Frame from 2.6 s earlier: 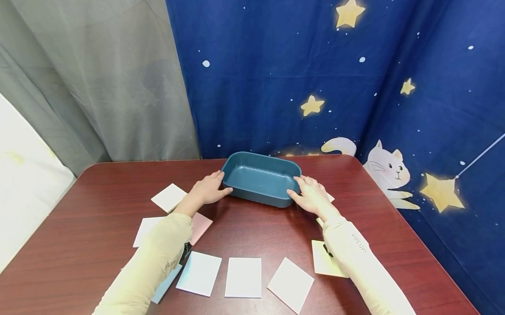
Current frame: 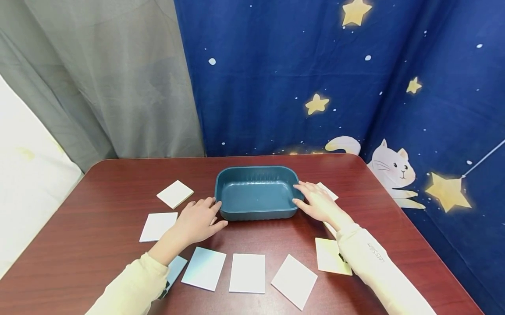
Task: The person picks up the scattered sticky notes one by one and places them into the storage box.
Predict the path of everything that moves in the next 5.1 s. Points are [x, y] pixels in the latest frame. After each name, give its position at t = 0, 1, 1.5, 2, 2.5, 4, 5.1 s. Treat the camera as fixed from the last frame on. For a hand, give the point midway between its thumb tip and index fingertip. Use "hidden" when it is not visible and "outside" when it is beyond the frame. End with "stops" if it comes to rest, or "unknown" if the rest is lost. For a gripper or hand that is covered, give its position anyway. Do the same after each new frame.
pale green sticky note pad: [325, 192] [325, 192] [325, 192] [325, 192] [322, 195] [319, 195] [303, 172]
left hand: [218, 214] [222, 190] [229, 198] stops
right hand: [290, 194] [292, 190] [311, 178] [316, 186] [315, 189] [314, 187] [300, 159]

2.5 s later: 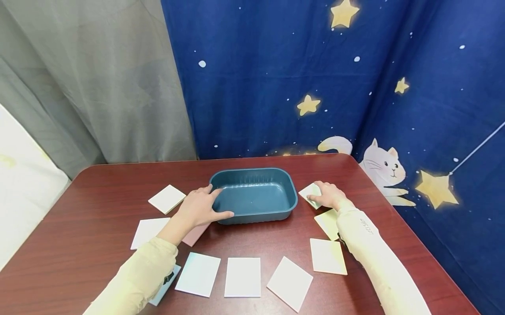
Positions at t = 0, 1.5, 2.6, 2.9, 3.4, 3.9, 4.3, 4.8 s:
pale green sticky note pad: [313, 196] [311, 196] [294, 173] [278, 175] [267, 185] [267, 195] [267, 198] [266, 200]
right hand: [308, 190] [307, 187] [292, 160] [273, 162] [261, 173] [259, 183] [258, 188] [259, 192]

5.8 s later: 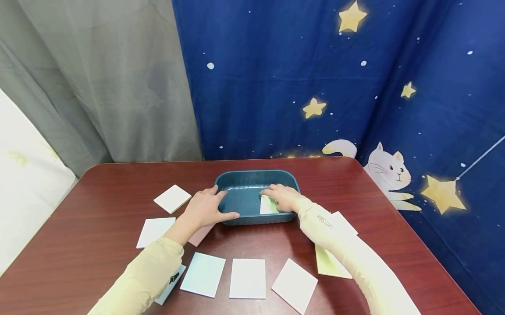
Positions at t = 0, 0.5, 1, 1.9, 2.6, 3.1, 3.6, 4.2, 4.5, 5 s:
right hand: [264, 199] [271, 191] [284, 184] [307, 179] [325, 185] [332, 192] [335, 197] [335, 206] [334, 208] [336, 215]

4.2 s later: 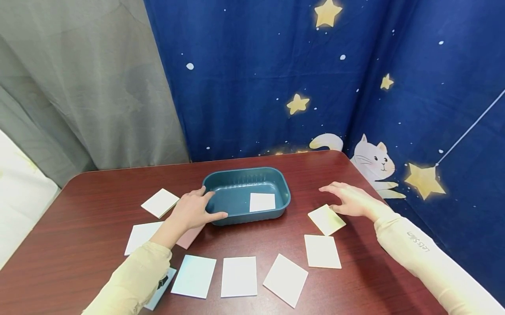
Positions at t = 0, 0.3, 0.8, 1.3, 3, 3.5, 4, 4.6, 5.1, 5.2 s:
right hand: [321, 200] [321, 202] [323, 208] [323, 211] [327, 216] [329, 218] [330, 218] [333, 221] [331, 213] [331, 212]

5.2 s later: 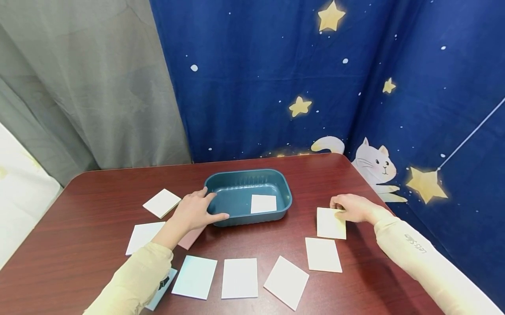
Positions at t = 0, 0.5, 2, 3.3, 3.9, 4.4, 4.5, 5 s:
pale yellow sticky note pad: [331, 223] [328, 214] [314, 187] [284, 183] [275, 188] [269, 193] [268, 194] [265, 199]
right hand: [332, 214] [331, 207] [319, 180] [287, 176] [278, 181] [270, 185] [269, 186] [264, 190]

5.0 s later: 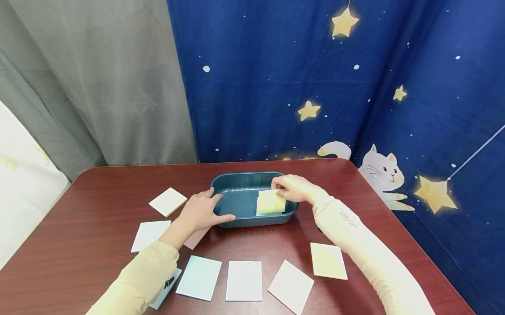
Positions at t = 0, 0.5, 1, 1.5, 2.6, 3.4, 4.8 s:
right hand: [272, 193] [272, 193] [267, 191] [264, 196] [265, 196] [274, 193] [295, 197]

